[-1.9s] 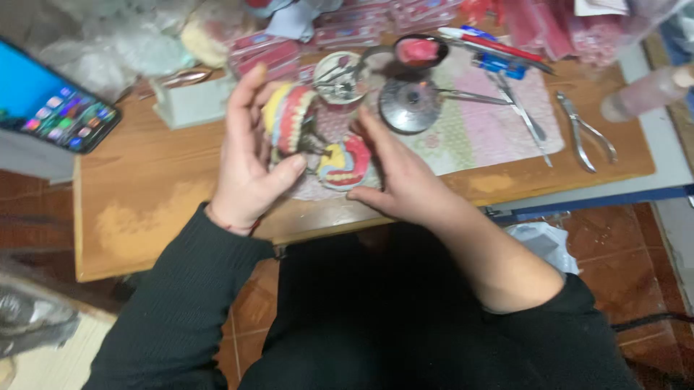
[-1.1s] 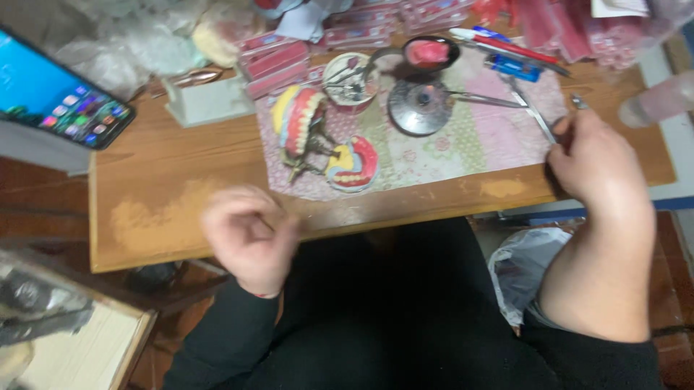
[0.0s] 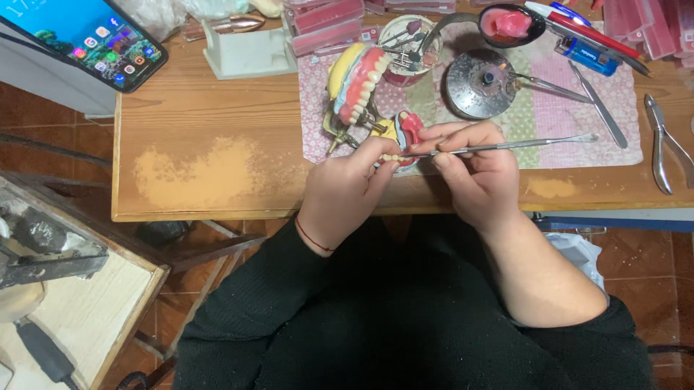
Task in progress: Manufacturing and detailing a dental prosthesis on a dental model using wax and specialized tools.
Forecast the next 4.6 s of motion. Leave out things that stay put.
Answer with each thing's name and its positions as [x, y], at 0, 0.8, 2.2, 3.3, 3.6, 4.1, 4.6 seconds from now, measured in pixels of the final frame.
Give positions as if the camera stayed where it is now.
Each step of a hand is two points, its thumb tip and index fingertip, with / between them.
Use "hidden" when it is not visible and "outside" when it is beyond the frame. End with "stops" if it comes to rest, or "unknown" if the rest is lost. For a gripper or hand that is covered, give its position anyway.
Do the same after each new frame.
double-ended metal wax carver: [501, 146] [497, 159] [493, 166] [500, 157] [502, 156] stops
right hand: [439, 156]/[448, 146] [435, 158]/[442, 154] [431, 159]/[438, 161] [439, 157]/[450, 152] stops

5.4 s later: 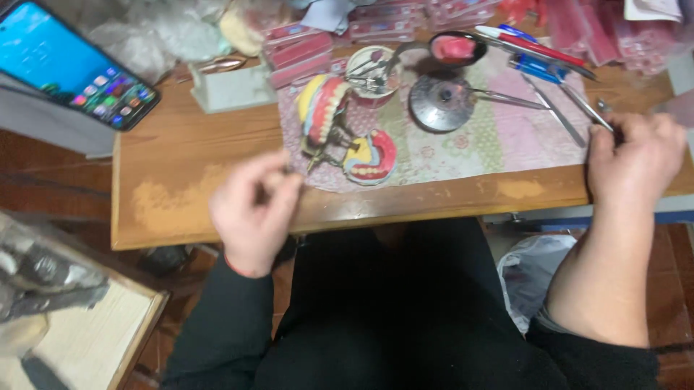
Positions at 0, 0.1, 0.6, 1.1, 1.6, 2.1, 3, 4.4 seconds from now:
dental articulator with denture models: [343, 133] [343, 133] [335, 135] [360, 146] [380, 169] [391, 172] [402, 170] [398, 176]
left hand: [302, 177]/[281, 153] [296, 160]/[253, 112] [341, 127]/[308, 79] [359, 126]/[335, 71] [363, 143]/[378, 118] [373, 154]/[398, 118] [380, 224]/[358, 132] [385, 223]/[345, 174]
right hand: [599, 141]/[605, 134] [592, 142]/[598, 126] [376, 201]/[384, 123] [376, 223]/[416, 111] [391, 231]/[407, 115] [391, 233]/[414, 126] [432, 223]/[428, 112] [443, 218]/[407, 127]

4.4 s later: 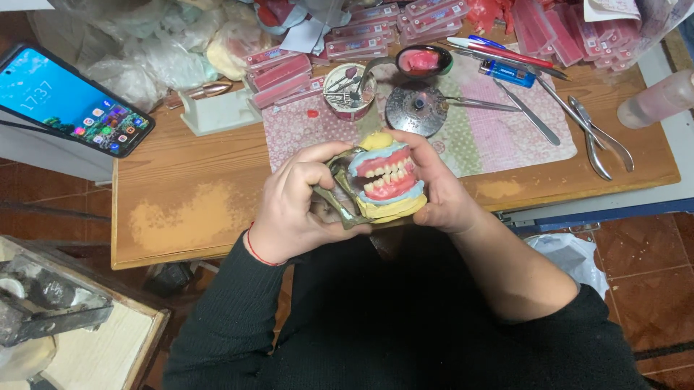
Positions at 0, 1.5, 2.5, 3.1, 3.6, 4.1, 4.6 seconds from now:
dental articulator with denture models: [380, 180] [341, 133] [317, 122] [331, 130] stops
double-ended metal wax carver: [571, 113] [497, 107] [480, 97] [488, 74] [480, 94] [480, 94] [437, 142]
left hand: [369, 226]/[324, 180] [333, 163]/[296, 155] [308, 155]/[276, 149] [318, 168]/[296, 153] [316, 168]/[300, 153] [318, 164]/[298, 155] [322, 167]/[296, 161]
right hand: [422, 218]/[388, 133] [481, 108]/[480, 101] [497, 84]/[483, 88] [499, 60]/[482, 68] [498, 80]/[478, 83] [499, 80]/[480, 84] [451, 135]/[434, 138]

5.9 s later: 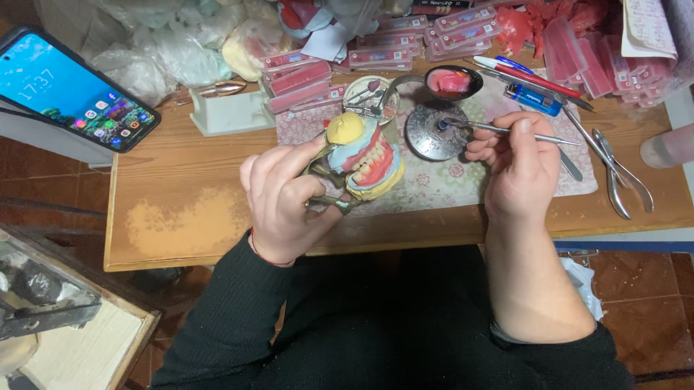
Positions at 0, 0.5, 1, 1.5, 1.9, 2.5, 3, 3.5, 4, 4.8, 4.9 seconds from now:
double-ended metal wax carver: [510, 132] [512, 131] [509, 131] [509, 133] [510, 134] [513, 135] [454, 216] [441, 219] stops
right hand: [528, 121]/[507, 123] [527, 120]/[506, 122] [524, 119]/[503, 123] [525, 121]/[504, 124] [526, 122]/[504, 125] [530, 125]/[502, 123] [417, 198]/[443, 198] [405, 201]/[428, 206] stops

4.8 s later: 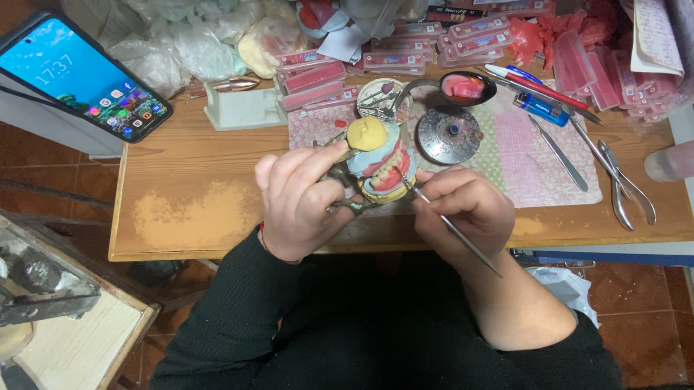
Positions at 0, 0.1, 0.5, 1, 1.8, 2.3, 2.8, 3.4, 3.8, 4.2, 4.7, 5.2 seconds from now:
double-ended metal wax carver: [448, 222] [452, 223] [442, 223] [449, 222] [457, 218] [550, 127] [531, 114] [477, 188] [474, 188] [477, 179] [464, 189] [469, 179]
right hand: [416, 201]/[437, 206] [418, 203]/[440, 207] [409, 206]/[432, 211] [418, 204]/[440, 209] [423, 198]/[447, 205] [529, 114]/[525, 102] [533, 111]/[515, 101] [479, 190]/[459, 181] [471, 193]/[453, 183] [481, 183]/[463, 172] [469, 192]/[450, 186] [479, 179]/[462, 177]

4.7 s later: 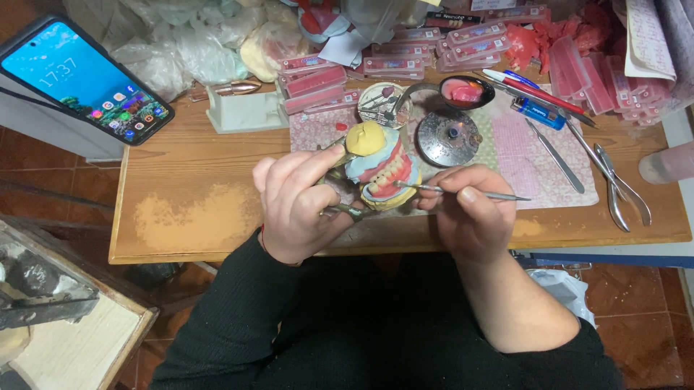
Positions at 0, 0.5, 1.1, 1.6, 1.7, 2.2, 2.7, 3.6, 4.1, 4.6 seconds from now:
dental articulator with denture models: [376, 167] [379, 169] [383, 181] stops
double-ended metal wax carver: [463, 192] [468, 182] [462, 181] [470, 177] [460, 183] [465, 177] [464, 177] [525, 135] [521, 135] [518, 136]
right hand: [467, 195]/[448, 189] [477, 182]/[461, 181] [471, 180]/[457, 184] [479, 177]/[464, 178] [472, 181]/[458, 179] [476, 175]/[460, 172] [478, 174]/[464, 174] [537, 125]/[513, 126] stops

